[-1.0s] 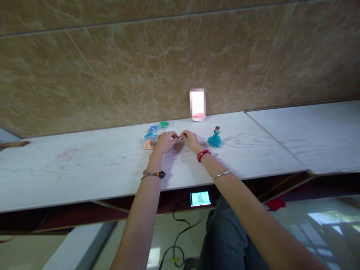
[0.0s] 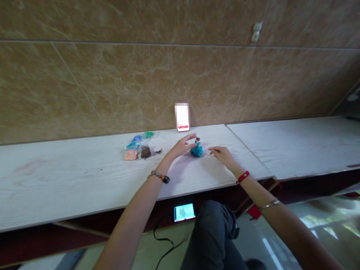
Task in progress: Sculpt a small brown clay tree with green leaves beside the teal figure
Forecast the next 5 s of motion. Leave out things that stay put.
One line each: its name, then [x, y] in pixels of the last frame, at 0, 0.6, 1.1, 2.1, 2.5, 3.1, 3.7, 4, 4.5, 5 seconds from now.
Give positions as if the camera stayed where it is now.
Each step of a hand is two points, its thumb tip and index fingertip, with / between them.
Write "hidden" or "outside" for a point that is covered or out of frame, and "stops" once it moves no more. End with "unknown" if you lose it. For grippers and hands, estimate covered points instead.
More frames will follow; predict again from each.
small brown clay bit: [210, 153] [207, 146] [204, 144] [208, 146] hidden hidden hidden [207, 158] [207, 137] [202, 135]
left hand: [197, 144]/[197, 134] [194, 145]/[193, 138] [197, 149]/[197, 145] [200, 152]/[198, 146] [191, 155]/[189, 146] [185, 151]/[185, 149] [185, 151]/[186, 150] [185, 152]/[186, 151] [188, 143]/[189, 142] [194, 134]/[194, 133]
right hand: [210, 150]/[207, 152] [207, 148]/[205, 148] [204, 147]/[202, 146] [208, 144]/[207, 145] [201, 164]/[199, 166] [204, 167]/[201, 163] [208, 165]/[203, 161] [207, 161]/[204, 159] [207, 137]/[206, 138] [202, 135]/[204, 135]

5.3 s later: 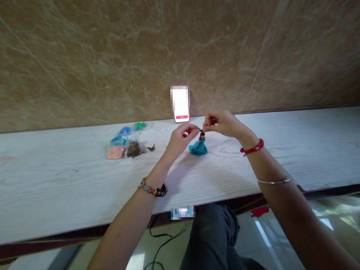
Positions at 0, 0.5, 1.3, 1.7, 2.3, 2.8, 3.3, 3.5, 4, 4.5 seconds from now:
right hand: [201, 130]/[207, 128] [199, 130]/[205, 128] [207, 133]/[207, 135] [206, 132]/[204, 134] [204, 131]/[203, 133] [205, 130]/[205, 134] [203, 131]/[205, 135] stops

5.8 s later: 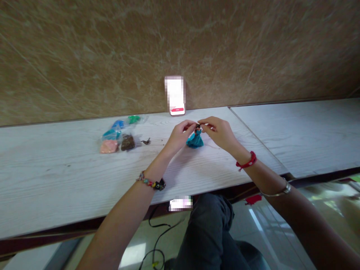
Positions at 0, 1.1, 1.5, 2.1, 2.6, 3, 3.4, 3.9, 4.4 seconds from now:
right hand: [202, 126]/[196, 124] [199, 125]/[197, 127] [202, 122]/[199, 124] [197, 133]/[197, 131] [198, 133]/[194, 124] [198, 132]/[194, 124] [198, 132]/[195, 124] [198, 132]/[197, 121] [202, 133]/[201, 121]

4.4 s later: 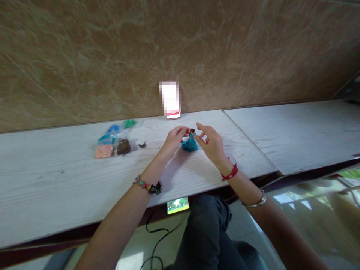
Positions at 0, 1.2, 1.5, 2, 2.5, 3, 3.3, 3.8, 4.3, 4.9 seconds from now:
left hand: [187, 128]/[190, 131] [184, 132]/[192, 124] [185, 131]/[191, 128] [185, 132]/[193, 130] [182, 131]/[192, 127] [188, 134]/[192, 136] [189, 137]/[191, 139] [190, 147]/[192, 138] [189, 140]/[189, 133] [186, 136]/[185, 129]
right hand: [196, 136]/[194, 124] [193, 141]/[195, 124] [192, 134]/[191, 128] [193, 133]/[191, 129] [194, 133]/[192, 129] [196, 141]/[196, 133] [192, 147]/[193, 142] [196, 141]/[192, 136] [194, 140]/[192, 136] [194, 139]/[191, 135]

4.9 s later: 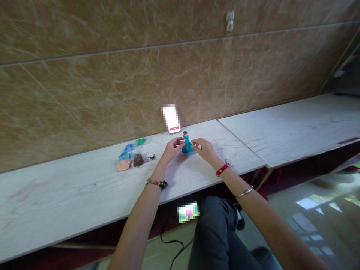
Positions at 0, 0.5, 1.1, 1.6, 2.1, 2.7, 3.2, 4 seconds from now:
teal clay figure in a dress: [187, 145] [190, 149] [195, 151] stops
left hand: [185, 145]/[185, 140] [191, 150]/[189, 142] [184, 145]/[185, 141] [178, 146]/[181, 143] [148, 153]/[151, 152] [148, 154]/[151, 155] [148, 153]/[149, 153] [148, 152]/[148, 153]
right hand: [192, 147]/[190, 144] [191, 148]/[190, 143] [195, 146]/[193, 141] [196, 148]/[195, 139] [168, 157]/[163, 155] [153, 158]/[152, 157] [151, 156]/[151, 155] [152, 153]/[151, 153]

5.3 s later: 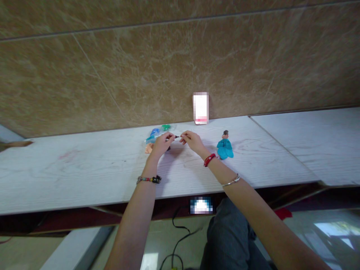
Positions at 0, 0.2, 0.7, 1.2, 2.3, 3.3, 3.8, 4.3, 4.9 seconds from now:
brown clay strip: [176, 137] [176, 140] [175, 142] hidden [174, 146] stops
small brown clay bit: hidden [181, 139] [187, 143] [233, 148] hidden hidden hidden hidden [234, 155]
left hand: [175, 136]/[175, 139] [175, 140]/[175, 142] [177, 143]/[178, 142] [181, 140]/[183, 140] [197, 144]/[196, 145] stops
right hand: [182, 136]/[181, 137] [180, 138]/[182, 139] [184, 137]/[184, 138] [232, 153]/[230, 151] [243, 164]/[237, 155] [243, 167]/[236, 155] [243, 171]/[235, 159] [243, 173]/[235, 161] [235, 160]/[234, 161]

